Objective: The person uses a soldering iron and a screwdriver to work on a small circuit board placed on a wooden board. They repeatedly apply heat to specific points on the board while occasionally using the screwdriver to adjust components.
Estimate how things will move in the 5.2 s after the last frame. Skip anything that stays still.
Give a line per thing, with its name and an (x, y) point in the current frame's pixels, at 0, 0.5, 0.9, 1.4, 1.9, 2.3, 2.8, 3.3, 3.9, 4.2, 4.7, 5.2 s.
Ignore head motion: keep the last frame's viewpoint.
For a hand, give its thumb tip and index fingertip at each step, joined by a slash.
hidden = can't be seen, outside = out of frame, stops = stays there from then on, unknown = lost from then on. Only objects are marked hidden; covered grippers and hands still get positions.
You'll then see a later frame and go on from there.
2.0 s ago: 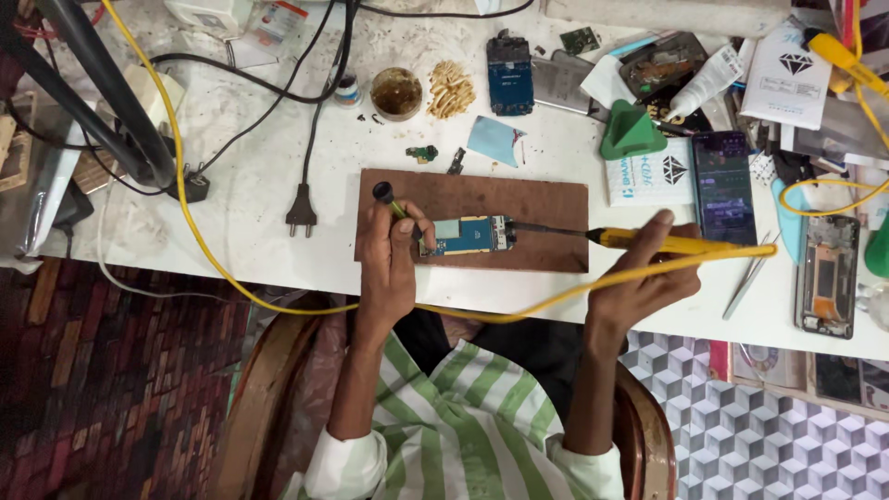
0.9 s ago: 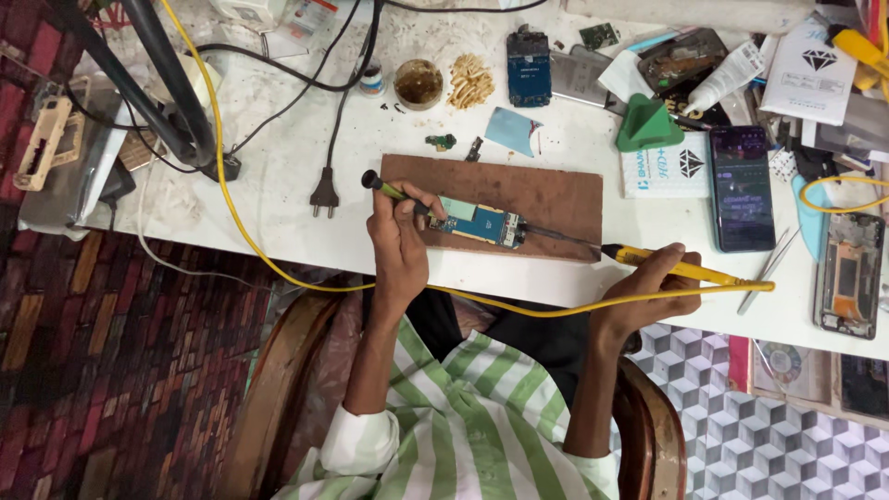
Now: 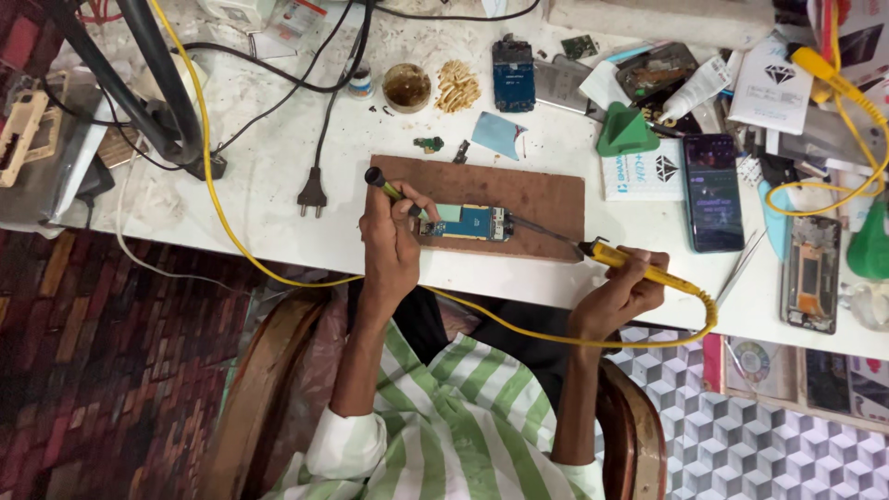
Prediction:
yellow soldering iron: (614, 258) (614, 264) (612, 268) (619, 271) (621, 265) (623, 264) (621, 262) (625, 235) (612, 239) (613, 244) (609, 241) (623, 244)
green and black screwdriver: (393, 192) (388, 197) (389, 198) (391, 201) (391, 202) (391, 202) (392, 200) (391, 205) (397, 209) (390, 203) (387, 206) (394, 203)
left hand: (401, 197)/(413, 194) (396, 198)/(411, 196) (396, 203)/(410, 199) (399, 203)/(411, 204) (401, 204)/(413, 204) (402, 206)/(412, 203) (403, 203)/(413, 203) (402, 206)/(412, 203) (405, 208)/(414, 205) (398, 208)/(408, 205) (396, 213)/(409, 212) (401, 206)/(412, 205)
right hand: (649, 253)/(622, 262) (647, 260)/(622, 264) (647, 264)/(620, 269) (655, 268)/(629, 270) (665, 264)/(634, 267) (668, 264)/(637, 266) (662, 265)/(636, 263) (667, 223)/(650, 229) (641, 214)/(625, 237) (636, 223)/(627, 239) (643, 220)/(623, 237) (647, 229)/(634, 238)

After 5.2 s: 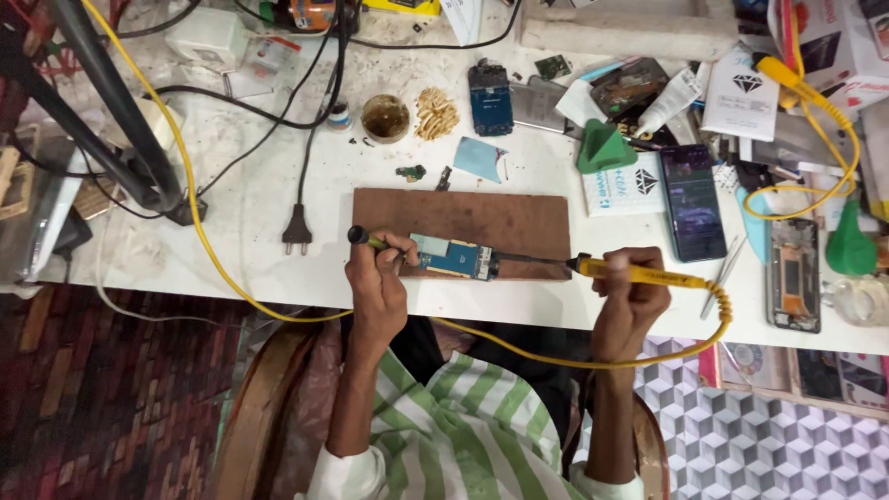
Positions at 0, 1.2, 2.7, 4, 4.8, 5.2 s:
yellow soldering iron: (601, 269) (601, 281) (602, 286) (533, 146) stops
green and black screwdriver: (376, 243) (374, 256) (374, 259) (401, 269) (462, 282) (424, 286)
left hand: (383, 246)/(394, 244) (385, 256)/(392, 254) (386, 262)/(394, 258) (398, 266)/(408, 259) (468, 283)/(482, 279) (437, 276)/(442, 281)
right hand: (623, 255)/(611, 262) (645, 275)/(618, 275) (643, 278)/(620, 279) (534, 150)/(539, 138) (532, 152)/(537, 137) (524, 155)/(524, 138)

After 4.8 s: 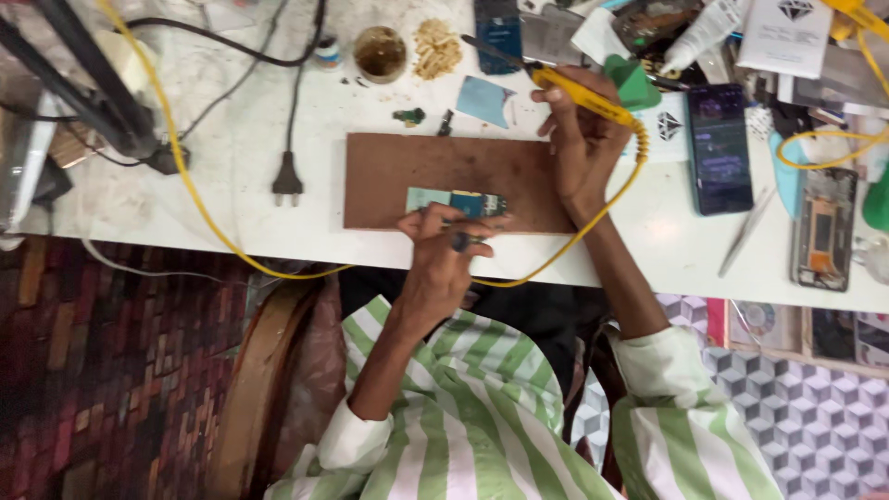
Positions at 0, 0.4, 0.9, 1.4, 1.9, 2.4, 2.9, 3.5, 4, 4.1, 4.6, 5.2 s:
yellow soldering iron: (556, 83) (550, 88) (547, 94) (553, 87) (555, 87) (550, 89) (551, 86) (556, 55) (516, 100) (511, 101) (523, 94) (533, 86)
green and black screwdriver: (469, 240) (428, 244) (377, 229) (368, 233) (348, 231) (374, 217) (371, 210) (379, 199) (369, 193) stops
left hand: (477, 241)/(492, 237) (443, 232)/(448, 238) (388, 224)/(395, 227) (382, 235)/(391, 227) (367, 222)/(376, 217) (378, 215)/(388, 203) (380, 207)/(385, 198) (393, 195)/(398, 193) (383, 194)/(392, 195) (382, 194)/(390, 195) (381, 201)/(387, 198) (385, 206)/(396, 189)
right hand: (556, 91)/(562, 73) (546, 94)/(547, 74) (544, 103)/(549, 81) (554, 98)/(559, 75) (554, 96)/(561, 74) (550, 99)/(557, 76) (550, 94)/(555, 70) (557, 57)/(562, 57) (524, 102)/(523, 107) (512, 103)/(520, 110) (532, 91)/(535, 100) (540, 83)/(540, 90)

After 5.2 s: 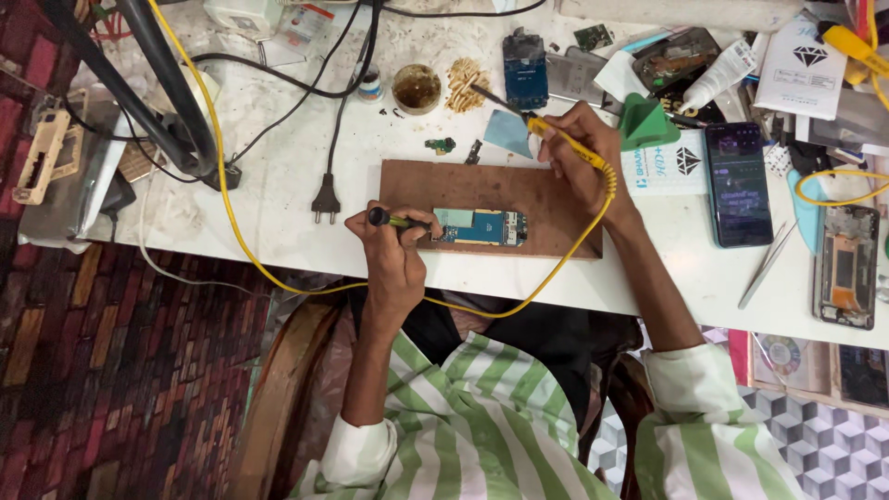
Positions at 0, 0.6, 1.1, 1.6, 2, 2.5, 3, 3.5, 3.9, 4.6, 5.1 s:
yellow soldering iron: (547, 132) (552, 129) (559, 135) (558, 130) (563, 126) (681, 212) (663, 258) (648, 263) (642, 256) (634, 201) (642, 203)
left hand: (409, 233)/(420, 218) (407, 232)/(417, 219) (406, 227)/(416, 216) (405, 225)/(403, 201) (413, 233)/(419, 220) (406, 228)/(413, 210) (407, 224)/(414, 217) (405, 242)/(415, 226) (408, 232)/(417, 224) stops
right hand: (554, 129)/(554, 135) (565, 127)/(563, 129) (574, 126)/(573, 135) (575, 123)/(571, 122) (574, 125)/(567, 129) (682, 231)/(688, 211) (710, 258)/(677, 257) (688, 257)/(663, 261) (680, 250)/(660, 255) (650, 184)/(641, 192) (645, 186)/(639, 207)

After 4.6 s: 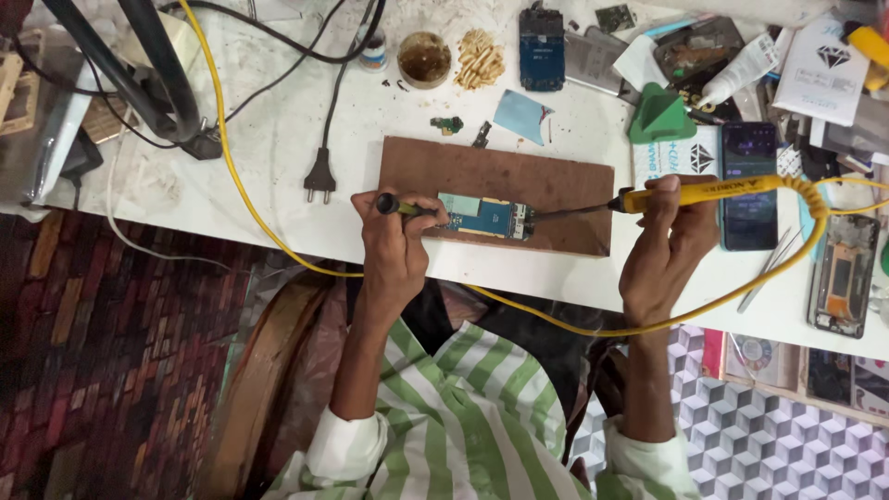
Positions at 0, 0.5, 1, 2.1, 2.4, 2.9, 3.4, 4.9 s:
yellow soldering iron: (650, 200) (657, 202) (655, 236) (633, 258) (633, 259) (629, 284) (675, 299) (566, 117)
left hand: (419, 210)/(428, 208) (416, 206)/(428, 212) (413, 206)/(404, 174) (412, 204)/(422, 186) (417, 205)/(427, 205) stops
right hand: (670, 185)/(657, 191) (662, 185)/(652, 205) (669, 228)/(654, 239) (648, 245)/(641, 274) (659, 233)/(646, 279) (651, 268)/(641, 306) (714, 298)/(684, 312) (576, 111)/(568, 119)

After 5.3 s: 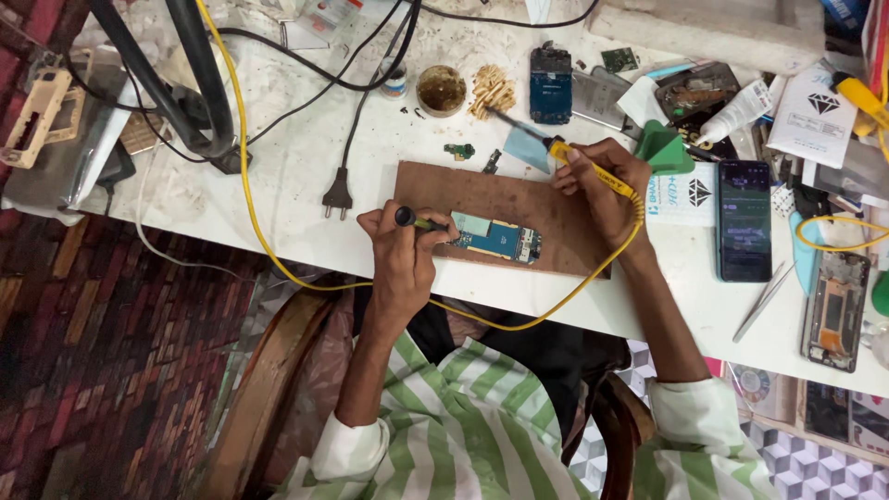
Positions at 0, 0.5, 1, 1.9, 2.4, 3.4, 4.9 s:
yellow soldering iron: (567, 156) (570, 147) (570, 141) (596, 129) (574, 138) (678, 197) (658, 251)
left hand: (430, 222)/(438, 221) (431, 222)/(441, 232) (429, 223)/(441, 228) (426, 225)/(439, 233) (429, 224)/(440, 234) (430, 228)/(439, 234) (436, 227)/(443, 241)
right hand: (575, 151)/(571, 159) (580, 149)/(574, 151) (578, 149)/(572, 156) (606, 130)/(600, 140) (582, 138)/(579, 144) (690, 219)/(685, 193) (683, 231)/(675, 250)

